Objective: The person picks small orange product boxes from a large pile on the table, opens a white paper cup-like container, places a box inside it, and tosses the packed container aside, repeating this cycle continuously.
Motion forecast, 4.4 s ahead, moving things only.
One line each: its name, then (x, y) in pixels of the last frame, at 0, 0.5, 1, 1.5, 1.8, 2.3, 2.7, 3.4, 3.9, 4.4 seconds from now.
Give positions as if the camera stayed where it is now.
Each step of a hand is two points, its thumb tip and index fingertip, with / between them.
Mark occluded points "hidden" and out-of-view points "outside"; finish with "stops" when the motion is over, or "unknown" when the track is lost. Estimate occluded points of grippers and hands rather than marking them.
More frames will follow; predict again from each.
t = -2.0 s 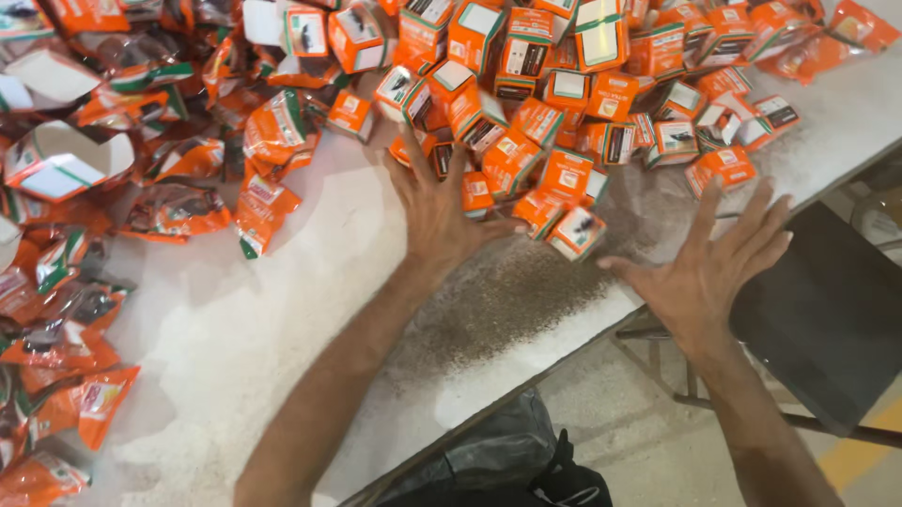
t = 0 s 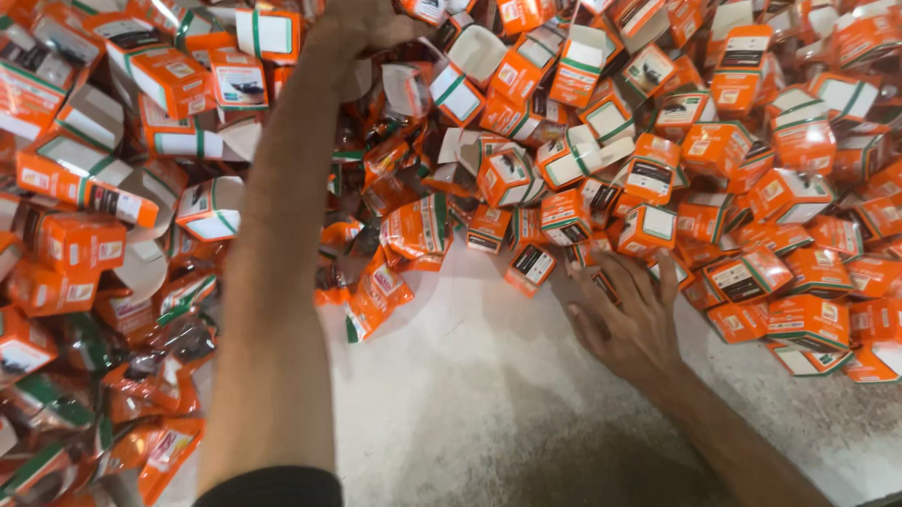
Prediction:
small orange carton: hidden (496, 319) (496, 319) (579, 411) (568, 465) (486, 483) (423, 489) (457, 501) (467, 495) (439, 500)
orange plastic packet: hidden hidden hidden (388, 383) (388, 383) (362, 482) outside outside outside (439, 502)
right hand: (572, 308)/(576, 265) (416, 464)/(399, 404) (390, 444)/(370, 385) (528, 478)/(551, 418) outside/(552, 456) outside/(469, 433) (443, 498)/(418, 464) outside/(469, 472) outside/(464, 477) outside/(477, 474)

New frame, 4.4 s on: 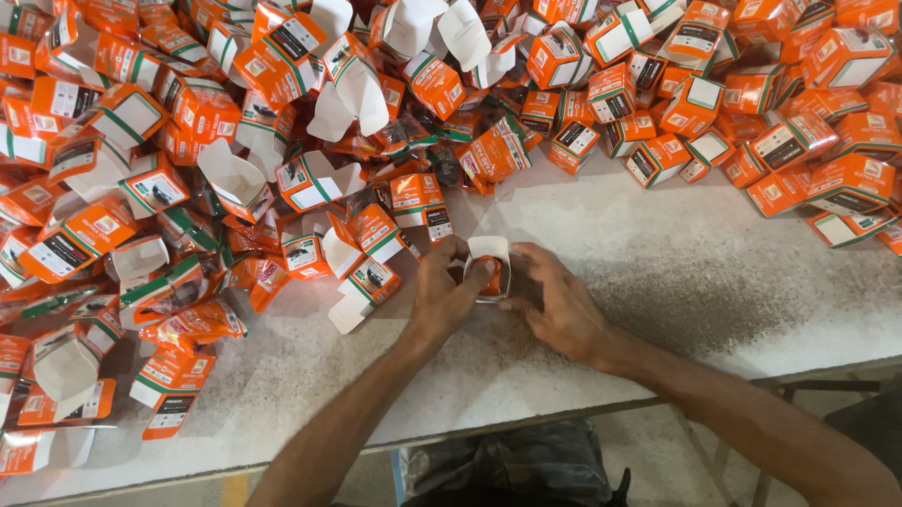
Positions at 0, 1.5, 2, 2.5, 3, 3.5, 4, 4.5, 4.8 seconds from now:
small orange carton: (488, 272) (517, 258) (638, 168) stops
small orange carton: (369, 284) (369, 284) (512, 254) (545, 223) (554, 236) (527, 274) (500, 264) (487, 270) (487, 268)
small orange carton: (376, 232) (376, 232) (493, 297) (517, 290) (547, 66) stops
orange plastic packet: (493, 154) (493, 154) (493, 154) (493, 154) (497, 208) (501, 271) (487, 260) (490, 271) (486, 270)
left hand: (491, 262)/(474, 258) (452, 300)/(466, 276) (493, 244)/(496, 234) (532, 310)/(514, 236) (522, 157)/(527, 84) (476, 281)/(492, 268) (494, 266)/(488, 256) (483, 257)/(480, 253) (462, 264)/(475, 258)
right hand: (506, 303)/(519, 250) (546, 287)/(516, 262) (519, 293)/(517, 232) (535, 255)/(557, 198) (534, 263)/(560, 214) (508, 291)/(508, 256) (496, 295)/(495, 249) (495, 299)/(502, 250) (502, 300)/(493, 261)

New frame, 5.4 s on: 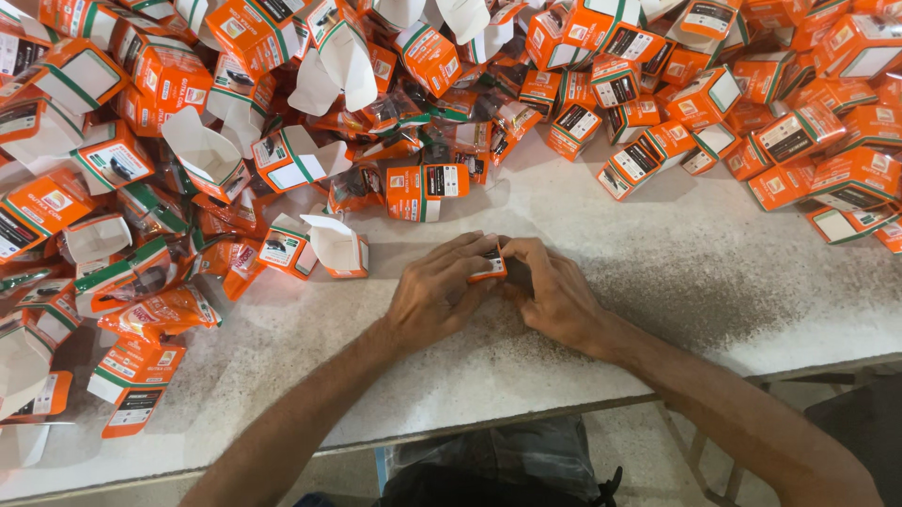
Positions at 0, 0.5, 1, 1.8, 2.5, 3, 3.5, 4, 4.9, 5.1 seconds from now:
small orange carton: (489, 268) (564, 192) (670, 214) stops
small orange carton: (426, 189) (426, 189) (524, 223) (521, 262) (492, 253) (500, 265) (498, 270) (674, 98) stops
small orange carton: (338, 248) (338, 248) (338, 248) (338, 248) (338, 248) (338, 248) (338, 248) (327, 237) (493, 254) (515, 266)
orange plastic packet: (469, 144) (469, 144) (473, 141) (497, 260) (487, 248) hidden hidden hidden hidden hidden
orange plastic packet: hidden hidden hidden (359, 186) (359, 186) (359, 186) (359, 186) (359, 186) (446, 244) (504, 270)
left hand: (490, 290)/(490, 261) (437, 241)/(451, 195) (470, 185)/(480, 143) (485, 277)/(496, 251) (478, 254)/(482, 243) (487, 279)/(501, 249) (473, 296)/(498, 278) (361, 262)/(346, 247) (445, 267)/(436, 244) (486, 280)/(480, 264)
right hand: (507, 291)/(511, 250) (554, 232)/(562, 206) (514, 258)/(528, 203) (511, 285)/(505, 242) (499, 289)/(500, 244) (504, 286)/(521, 248) (506, 288)/(510, 260) (504, 264)/(538, 199) (499, 289)/(505, 238) (498, 289)/(497, 247)

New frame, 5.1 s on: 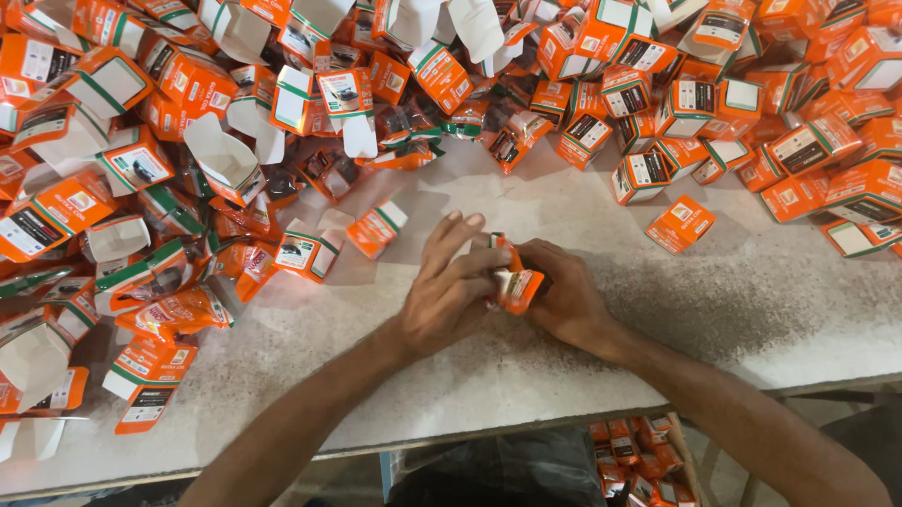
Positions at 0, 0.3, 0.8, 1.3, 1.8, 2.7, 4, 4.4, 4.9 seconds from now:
small orange carton: (524, 275) (511, 267) (491, 271) (490, 268) (500, 272) (504, 283) (877, 115) stops
small orange carton: (375, 228) (375, 228) (375, 228) (375, 228) (375, 228) (375, 228) (546, 217) (529, 250) (511, 277)
orange plastic packet: (513, 279) (498, 273) (486, 274) (489, 278) hidden hidden hidden hidden hidden
orange plastic packet: (517, 138) (517, 138) (517, 138) (517, 138) (517, 138) (517, 138) (524, 130) (469, 186) (496, 284)
left hand: (494, 288)/(489, 272) (491, 295)/(496, 258) (487, 249)/(486, 247) (487, 255)/(480, 255) (489, 300)/(489, 259) (477, 323)/(502, 282) (495, 172)/(523, 131) (457, 198)/(470, 177) (478, 281)/(488, 270)
right hand: (507, 298)/(506, 256) (496, 303)/(502, 251) (498, 301)/(508, 255) (505, 298)/(500, 267) (507, 300)/(526, 259) (520, 306)/(506, 263) (536, 251)/(558, 200) (523, 281)/(536, 235) (510, 303)/(501, 252)

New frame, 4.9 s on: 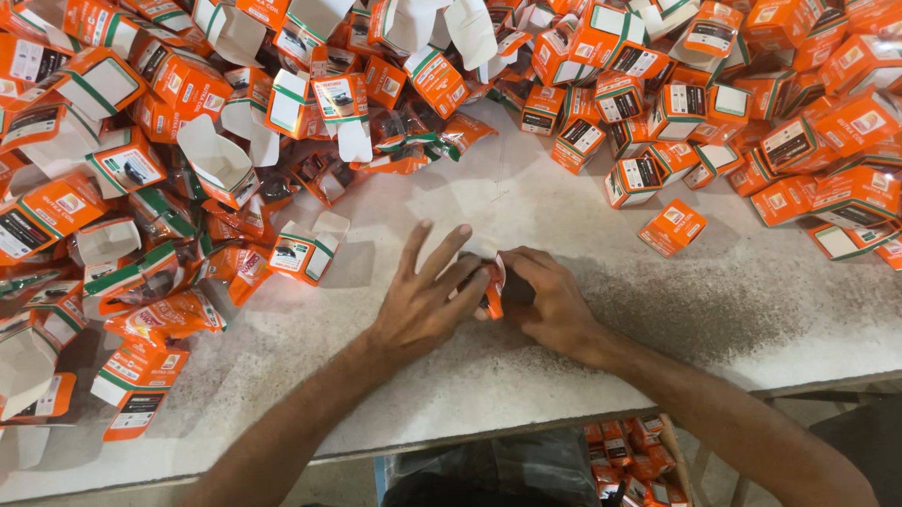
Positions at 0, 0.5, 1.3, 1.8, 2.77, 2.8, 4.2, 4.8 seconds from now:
small orange carton: (505, 282) (477, 278) (483, 287) (485, 289) (636, 192) stops
small orange carton: (341, 101) (341, 101) (341, 101) (341, 101) (504, 254) (500, 257) (476, 258) (476, 265)
orange plastic packet: (464, 134) (464, 134) (464, 134) (464, 134) (479, 133) (478, 132) (473, 249) (478, 257)
left hand: (471, 285)/(482, 274) (466, 264)/(458, 260) (473, 311)/(483, 284) (477, 324)/(482, 307) (480, 151)/(474, 125) (481, 148)/(474, 115) (479, 250)/(471, 251) (478, 254)/(477, 244)
right hand: (503, 307)/(494, 257) (485, 312)/(492, 261) (493, 309)/(509, 273) (499, 314)/(498, 298) (507, 281)/(529, 232) (507, 285)/(524, 237) (492, 295)/(498, 241) (495, 297)/(491, 270)

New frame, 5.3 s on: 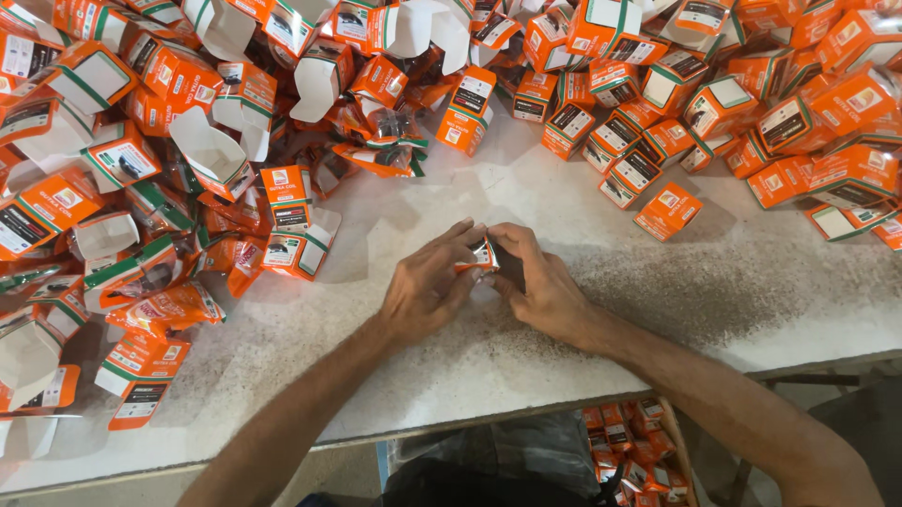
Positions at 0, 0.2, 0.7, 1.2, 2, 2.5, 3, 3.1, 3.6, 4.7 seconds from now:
small orange carton: (478, 256) (479, 255) (478, 257) (490, 261) (482, 261) (485, 262) (490, 256) (491, 251) (750, 84) hidden
small orange carton: (467, 110) (467, 110) (467, 110) (467, 110) (467, 110) (467, 110) (467, 110) (467, 110) (493, 95) (540, 158)
orange plastic packet: hidden hidden hidden hidden hidden hidden hidden hidden (433, 95) (487, 232)
left hand: (472, 275)/(477, 254) (472, 272)/(467, 261) (464, 272)/(462, 265) (471, 295)/(487, 269) (471, 285)/(477, 259) (467, 279)/(476, 263) (462, 285)/(475, 271) (466, 287)/(476, 272) (489, 144)/(474, 103) (468, 258)/(477, 231)
right hand: (492, 281)/(498, 229) (486, 283)/(486, 228) (485, 283)/(479, 232) (496, 290)/(490, 220) (495, 284)/(486, 216) (490, 283)/(484, 217) (494, 286)/(488, 257) (500, 290)/(491, 273) (543, 202)/(574, 139) (493, 276)/(496, 234)

